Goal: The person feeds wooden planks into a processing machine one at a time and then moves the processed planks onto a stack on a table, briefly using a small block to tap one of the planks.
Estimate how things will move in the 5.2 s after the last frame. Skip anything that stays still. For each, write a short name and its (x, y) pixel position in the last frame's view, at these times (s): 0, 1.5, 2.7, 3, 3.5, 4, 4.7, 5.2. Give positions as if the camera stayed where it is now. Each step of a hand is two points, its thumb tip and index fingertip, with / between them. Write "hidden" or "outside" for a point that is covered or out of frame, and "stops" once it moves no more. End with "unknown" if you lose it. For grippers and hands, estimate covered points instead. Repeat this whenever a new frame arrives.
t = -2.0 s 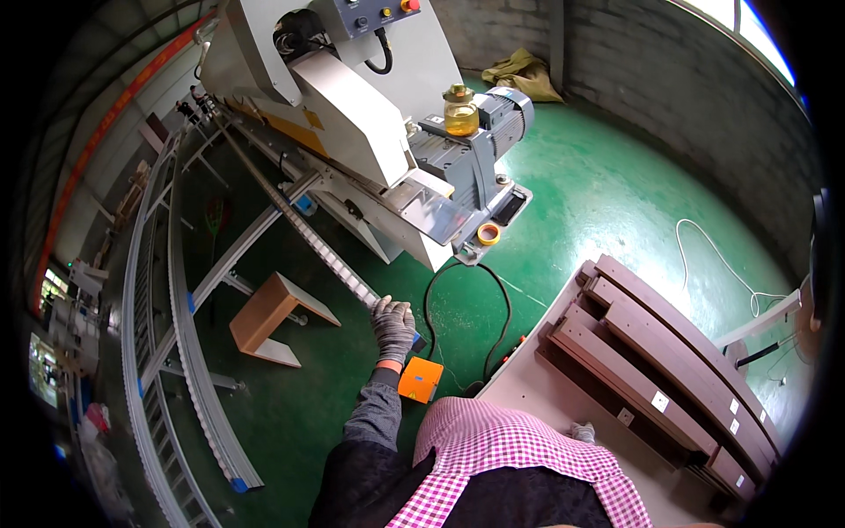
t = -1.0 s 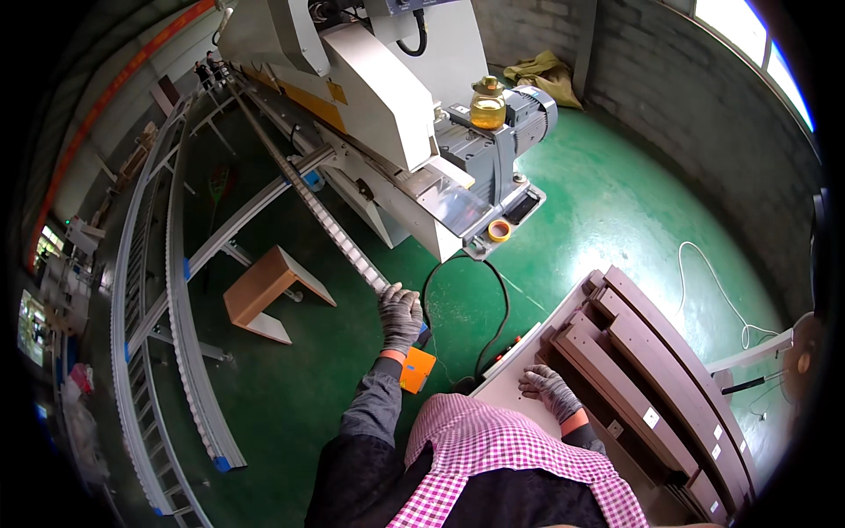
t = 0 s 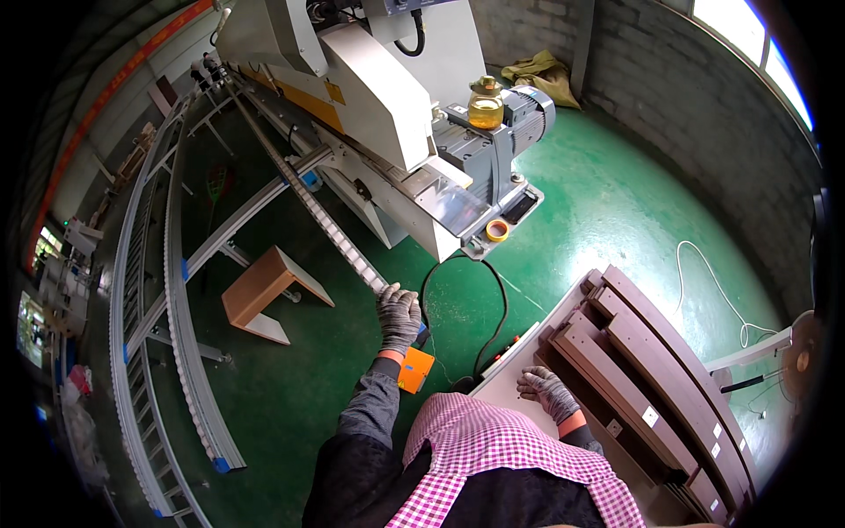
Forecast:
short brown plank with label: hidden (456, 192) (553, 416) (562, 424) (569, 435) stops
long brown plank with label: (610, 424) (610, 424) (610, 424) (610, 424) (610, 426) (603, 424) (609, 445) (633, 434)
right hand: (528, 375)/(525, 372) (509, 241)/(499, 250) (604, 470)/(595, 468) (590, 467)/(584, 468) (568, 457)/(575, 456) (524, 486)/(530, 485) (605, 450)/(591, 436) (622, 424)/(615, 424)

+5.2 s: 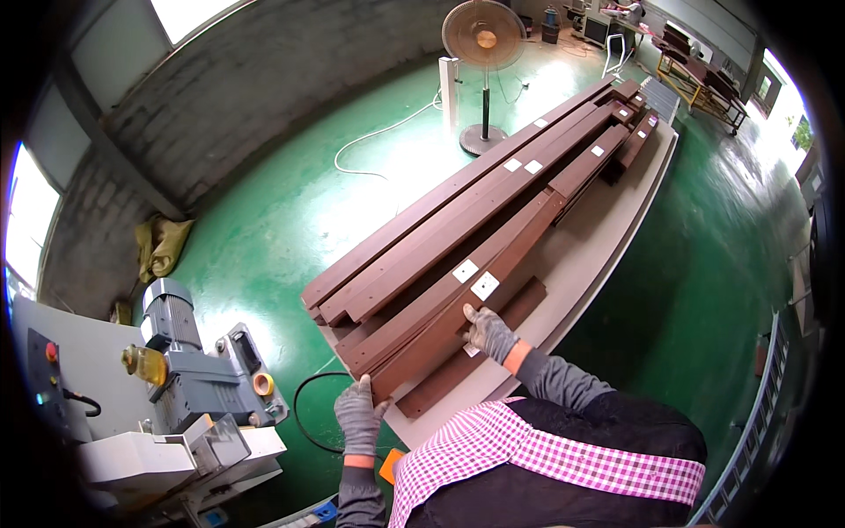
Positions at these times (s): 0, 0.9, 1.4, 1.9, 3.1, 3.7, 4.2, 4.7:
long brown plank with label: (481, 289) (461, 271) stops
left hand: (390, 401)/(366, 378) (377, 356)/(363, 337) (358, 368)/(324, 348) (270, 443)/(237, 441) (278, 475)/(253, 477) (279, 475)/(259, 482) (280, 472)/(253, 479) (282, 471)/(253, 476)
right hand: (466, 305)/(466, 309) (472, 309)/(468, 307) (496, 330)/(493, 329) (491, 352)/(490, 352) (468, 370)/(466, 354) (469, 368)/(465, 353) (472, 367)/(469, 354) (474, 376)/(471, 362)

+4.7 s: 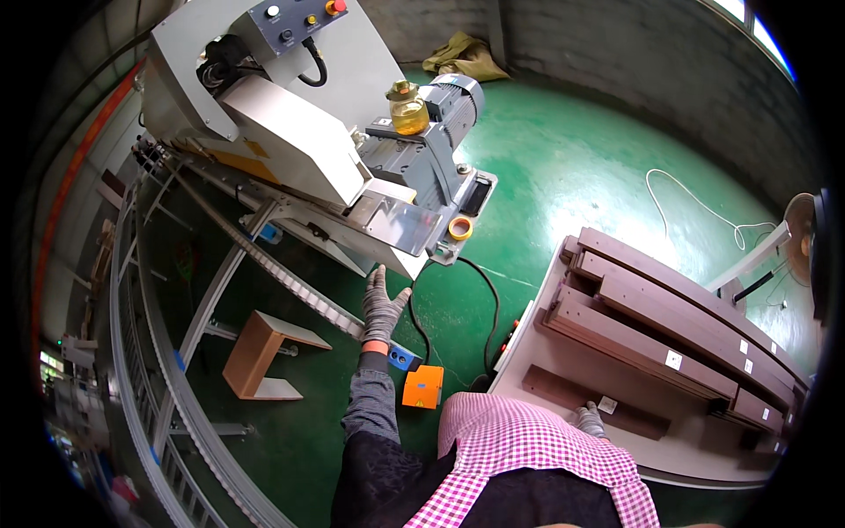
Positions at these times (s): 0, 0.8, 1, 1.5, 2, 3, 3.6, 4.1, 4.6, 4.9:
short brown plank with label: (598, 403) (598, 403) (598, 403) (598, 403) (598, 403) (598, 403) (593, 409) (658, 421) (705, 424) (708, 425)
short brown plank with label: hidden hidden (361, 200) (388, 199) (429, 218) (605, 407) (606, 407) (670, 421) (714, 424) (717, 426)
right hand: (570, 416)/(577, 406) (571, 415)/(578, 405) (568, 426)/(578, 410) (564, 427)/(574, 410) (558, 412)/(564, 404) (629, 420)/(621, 423) (593, 420)/(614, 406) (648, 424)/(662, 428) (631, 455)/(637, 460) (623, 452)/(635, 454)

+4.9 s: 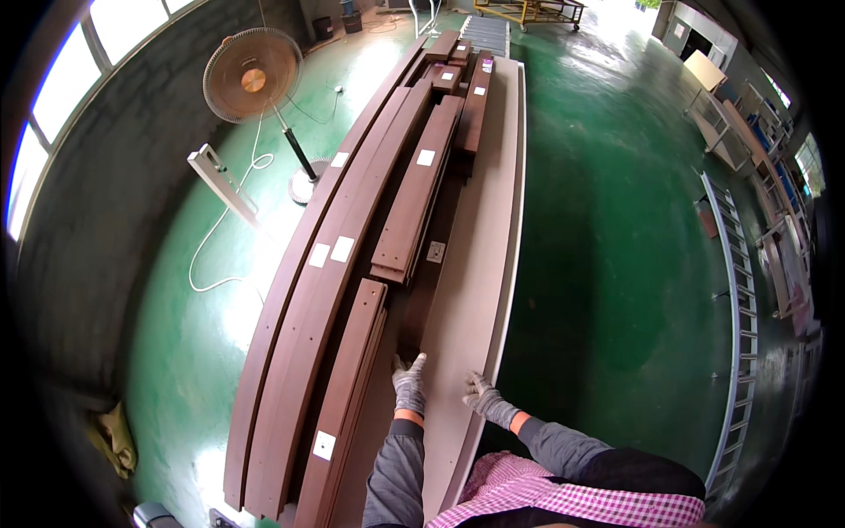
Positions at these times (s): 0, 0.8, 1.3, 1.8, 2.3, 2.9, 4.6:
short brown plank with label: (434, 257) (424, 281) stops
short brown plank with label: hidden hidden hidden hidden outside outside (433, 259)
left hand: (423, 355)/(398, 353) (423, 375)/(400, 370) outside outside outside outside (423, 525)/(411, 526)
right hand: (462, 399)/(467, 371) (467, 390)/(467, 362) (453, 387)/(457, 383) (424, 447)/(415, 419) (429, 469)/(430, 448) (385, 509)/(388, 496) (430, 288)/(441, 268)

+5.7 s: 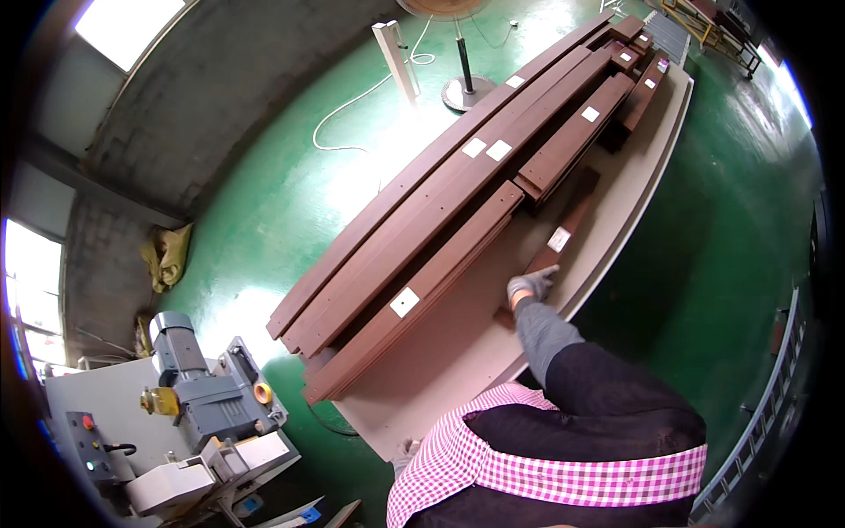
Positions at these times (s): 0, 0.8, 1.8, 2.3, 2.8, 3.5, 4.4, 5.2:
short brown plank with label: (549, 253) (497, 325) hidden hidden hidden hidden hidden hidden
short brown plank with label: (548, 249) (481, 333) (423, 419) (423, 419) (423, 419) hidden hidden hidden
short brown plank with label: (558, 240) (504, 322) (426, 414) (426, 414) (426, 414) (463, 400) (460, 398) hidden
short brown plank with label: hidden hidden (222, 446) (279, 409) (431, 392) (467, 378) (464, 377) (464, 367)
left hand: (416, 441)/(409, 440) (431, 446)/(420, 441) (250, 439)/(218, 424) (285, 409)/(279, 404) (381, 439)/(372, 424) (413, 437)/(396, 416) (403, 435)/(395, 420) (331, 433)/(299, 422)
right hand: (533, 280)/(561, 267) (505, 324)/(491, 306) (419, 378)/(427, 364) (374, 414)/(337, 396) (475, 379)/(452, 358) (509, 361)/(493, 343) (480, 363)/(474, 359) (465, 389)/(439, 371)

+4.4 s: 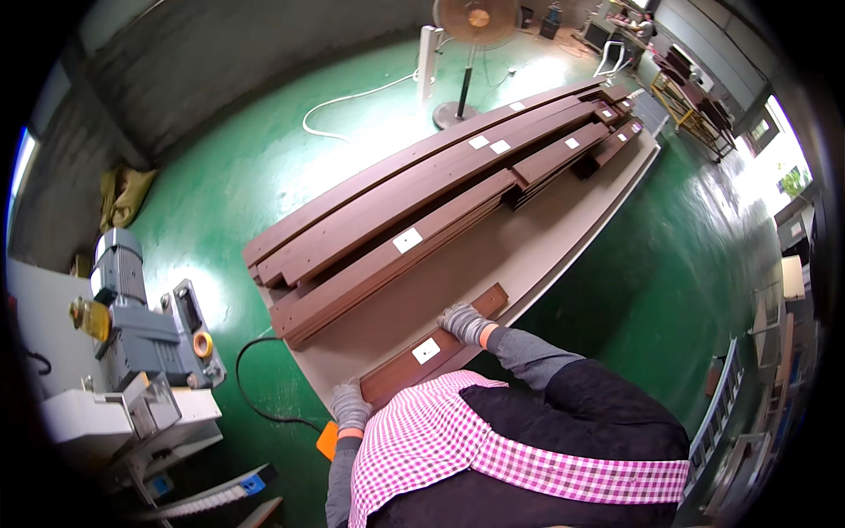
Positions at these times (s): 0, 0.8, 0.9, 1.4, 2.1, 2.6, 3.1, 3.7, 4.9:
short brown plank with label: hidden hidden hidden hidden (139, 418) (158, 385) (294, 363) (412, 364) (427, 346)
left hand: (364, 400)/(356, 382) (293, 378)/(257, 361) (264, 379)/(227, 367) (197, 405)/(164, 398) (173, 404)/(140, 395) (189, 377)/(173, 358) (363, 351)/(338, 318) (383, 405)/(366, 370) (383, 383)/(374, 369)
right hand: (454, 327)/(448, 322) (434, 355)/(412, 332) (426, 347)/(410, 336) (430, 345)/(414, 327) (423, 359)/(401, 329) (407, 366)/(388, 335) (365, 325)/(356, 338) (505, 284)/(504, 291) (463, 331)/(446, 315)

